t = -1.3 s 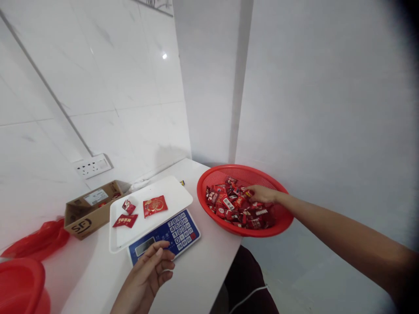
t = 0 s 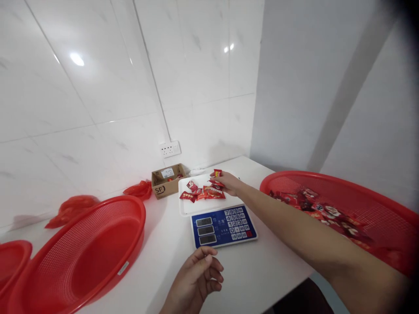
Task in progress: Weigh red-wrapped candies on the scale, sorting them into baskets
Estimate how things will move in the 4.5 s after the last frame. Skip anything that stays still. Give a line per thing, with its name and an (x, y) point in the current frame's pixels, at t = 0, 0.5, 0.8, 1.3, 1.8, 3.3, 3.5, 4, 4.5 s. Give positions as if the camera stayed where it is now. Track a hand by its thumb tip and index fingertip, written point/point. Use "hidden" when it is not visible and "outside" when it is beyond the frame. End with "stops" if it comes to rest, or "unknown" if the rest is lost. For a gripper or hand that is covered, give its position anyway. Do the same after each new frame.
small red and yellow candy: (217, 174) (242, 261) (247, 268) (247, 271) (245, 254) (202, 206) stops
handful of red candies: (217, 183) (238, 285) (241, 291) (237, 291) (230, 287) (242, 278) (248, 281) (321, 231) hidden
red plastic basket: (82, 253) (82, 253) (82, 253) (82, 253) (82, 253) (82, 253) (82, 253) (82, 253) (96, 258)
left hand: (213, 254)/(215, 254) (232, 251)/(242, 248) (240, 261)/(239, 247) (236, 259)/(241, 261) (228, 259)/(234, 259) (254, 289)/(245, 258) (265, 302)/(248, 254) (170, 244)/(162, 225) (155, 248)/(150, 236)
right hand: (210, 179)/(211, 175) (234, 260)/(225, 253) (236, 265)/(228, 245) (233, 270)/(224, 253) (231, 253)/(223, 246) (239, 249)/(225, 255) (238, 250)/(228, 256) (304, 204)/(304, 206) (274, 204)/(268, 190)

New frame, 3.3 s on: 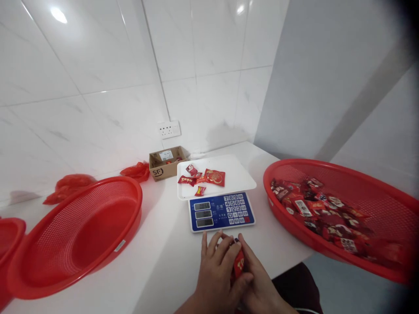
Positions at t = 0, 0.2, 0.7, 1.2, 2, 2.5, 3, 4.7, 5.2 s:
large red packet with gold pattern: (215, 177) (215, 177) (215, 177) (215, 177) (208, 163) (115, 247) stops
red candy with gold lettering: (187, 181) (187, 181) (187, 181) (187, 181) (187, 181) (184, 180) (159, 173) hidden hidden
red and white candy: (192, 170) (192, 170) (192, 170) (192, 170) (192, 170) (187, 170) (157, 170) hidden hidden
handful of red candies: (238, 262) (243, 265) (330, 223) hidden hidden hidden hidden hidden hidden
slim orange-red candy: (201, 180) (201, 180) (201, 180) (201, 180) (201, 180) (183, 177) (163, 174) hidden hidden
red plastic basket: (77, 235) (77, 235) (77, 235) (86, 239) (103, 240) (101, 241) (97, 241) (132, 200) (132, 200)
left hand: (249, 273)/(243, 244) (259, 285)/(246, 241) (166, 227)/(158, 208) (150, 230)/(146, 217) (158, 253)/(162, 235) (160, 252)/(164, 234) (161, 252)/(165, 233) unknown
right hand: (236, 235)/(222, 240) (236, 235)/(224, 240) (316, 194)/(313, 195) (279, 191)/(273, 177) (209, 172)/(207, 161) (180, 186)/(182, 173) (160, 179)/(159, 162) (297, 191)/(296, 176) (296, 194)/(291, 191)

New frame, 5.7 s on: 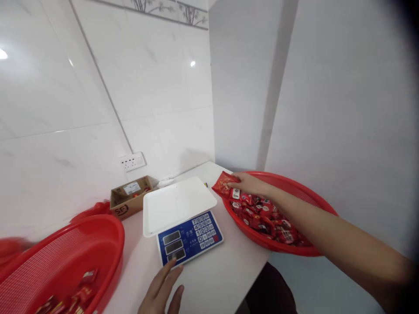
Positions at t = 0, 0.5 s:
large orange-red packet: (224, 184) (174, 208)
red candy with white label: (236, 194) (192, 199)
left hand: (177, 287)/(180, 268) (157, 308)/(160, 285)
right hand: (227, 185)/(228, 184) (188, 193)/(188, 190)

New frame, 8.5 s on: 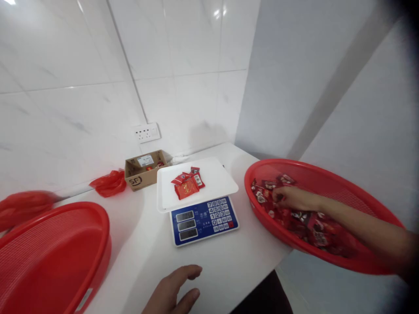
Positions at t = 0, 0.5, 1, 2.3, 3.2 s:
dark red candy packet: hidden (233, 185) (219, 184) (236, 275) (239, 267)
left hand: (196, 290)/(199, 271) (201, 291)/(203, 269) (189, 295)/(191, 274) (192, 204)/(195, 197) (191, 177)/(190, 171)
right hand: (281, 202)/(279, 206) (216, 175)/(215, 172) (205, 173)/(203, 170) (228, 264)/(225, 266) (235, 253)/(227, 253)

